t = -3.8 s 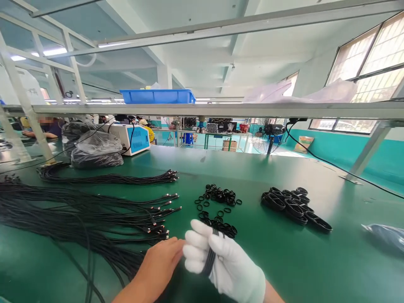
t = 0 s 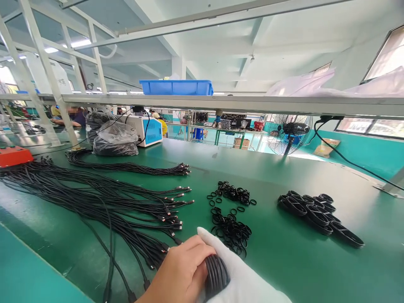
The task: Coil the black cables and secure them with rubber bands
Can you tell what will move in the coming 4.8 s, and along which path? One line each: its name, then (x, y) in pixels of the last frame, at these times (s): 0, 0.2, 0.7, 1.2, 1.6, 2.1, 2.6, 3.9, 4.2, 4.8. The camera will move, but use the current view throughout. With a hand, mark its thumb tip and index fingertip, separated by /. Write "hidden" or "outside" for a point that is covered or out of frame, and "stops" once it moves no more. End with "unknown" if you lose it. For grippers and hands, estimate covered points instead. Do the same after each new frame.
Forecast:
black cable: (215, 274) (215, 265) (213, 266) (206, 275) (207, 275) (206, 275) (217, 269) (233, 236) (224, 253) (218, 259)
left hand: (207, 259)/(221, 267) (202, 258)/(215, 248) (205, 262)/(210, 254) (190, 263)/(206, 261) (191, 263)/(209, 264) (191, 263)/(207, 264) (207, 264)/(220, 254) unknown

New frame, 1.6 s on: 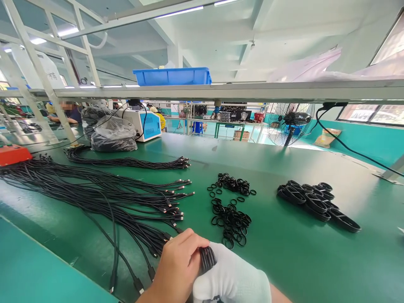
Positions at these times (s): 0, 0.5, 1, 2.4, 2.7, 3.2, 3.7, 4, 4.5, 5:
black cable: (207, 261) (206, 261) (217, 255) (232, 225) (223, 240) (218, 246) (221, 240) (221, 237) (230, 243) (226, 248)
left hand: (192, 250)/(209, 251) (191, 250)/(207, 251) (207, 250)/(220, 241) unknown
right hand: (190, 297)/(194, 272) (186, 286)/(189, 269) (203, 278)/(197, 268) (223, 228)/(227, 223) (218, 248)/(218, 233) (204, 268)/(212, 220) (213, 257)/(208, 234) (222, 266)/(215, 237) (235, 276)/(220, 237) (233, 277)/(203, 246)

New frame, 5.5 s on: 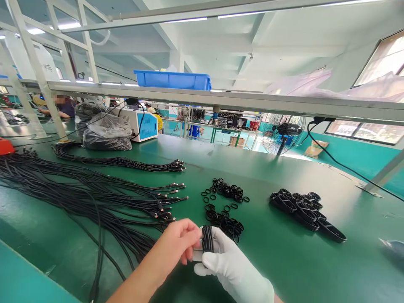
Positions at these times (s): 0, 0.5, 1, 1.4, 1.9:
black cable: (207, 242) (206, 249) (201, 254) (200, 253) (203, 250)
left hand: (204, 228)/(202, 237) (202, 241)/(199, 251) (189, 244)/(202, 245) (191, 236)/(198, 235) (201, 252)/(201, 261)
right hand: (201, 259)/(198, 235) (201, 269)/(199, 249) (197, 281)/(188, 248) (208, 247)/(192, 243) (209, 261)/(193, 245)

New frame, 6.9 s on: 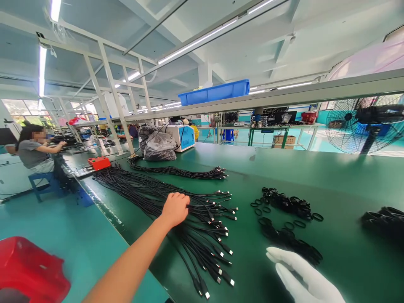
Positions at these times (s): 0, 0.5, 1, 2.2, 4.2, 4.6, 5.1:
black cable: hidden (209, 201) (281, 278) (295, 283) (311, 282) (312, 291) (300, 299)
left hand: (190, 205)/(190, 199) (206, 194)/(209, 200) (280, 278)/(283, 282) (270, 244)/(272, 252) (277, 287)/(273, 297) (254, 256)/(259, 272) (272, 288)/(272, 294)

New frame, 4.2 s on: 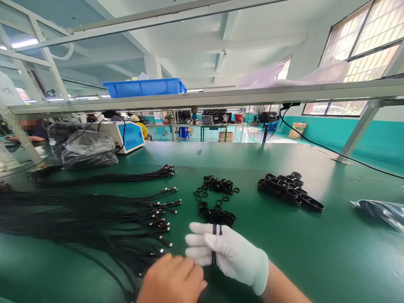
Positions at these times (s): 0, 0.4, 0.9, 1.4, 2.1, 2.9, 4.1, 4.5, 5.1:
black cable: (215, 248) (217, 254) (208, 265) (210, 252) (199, 275) (211, 267) (216, 280) (204, 275) (201, 262)
left hand: (195, 265)/(192, 276) (185, 245)/(190, 257) (193, 267)/(192, 273) (180, 244)/(185, 254) (194, 270)/(188, 261) (204, 257)/(202, 255) (210, 276)/(219, 269) (192, 260)/(206, 266) (191, 258)/(200, 244)
right hand: (213, 240)/(198, 235) (221, 250)/(202, 236) (199, 266)/(183, 265) (217, 238)/(201, 231) (193, 281)/(177, 280) (207, 282)/(199, 293) unknown

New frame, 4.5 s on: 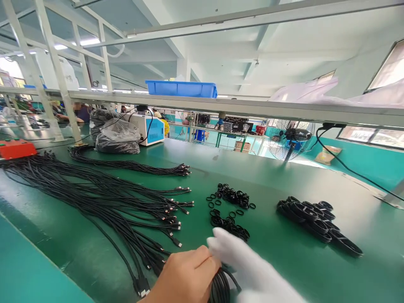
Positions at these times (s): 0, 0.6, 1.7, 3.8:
black cable: (220, 286) (218, 271) (214, 278) (223, 244)
left hand: (210, 266)/(222, 276) (206, 263)/(216, 251) (199, 268)/(214, 268) unknown
right hand: (233, 289)/(217, 245) outside/(197, 287) outside/(203, 297) (222, 256)/(219, 240)

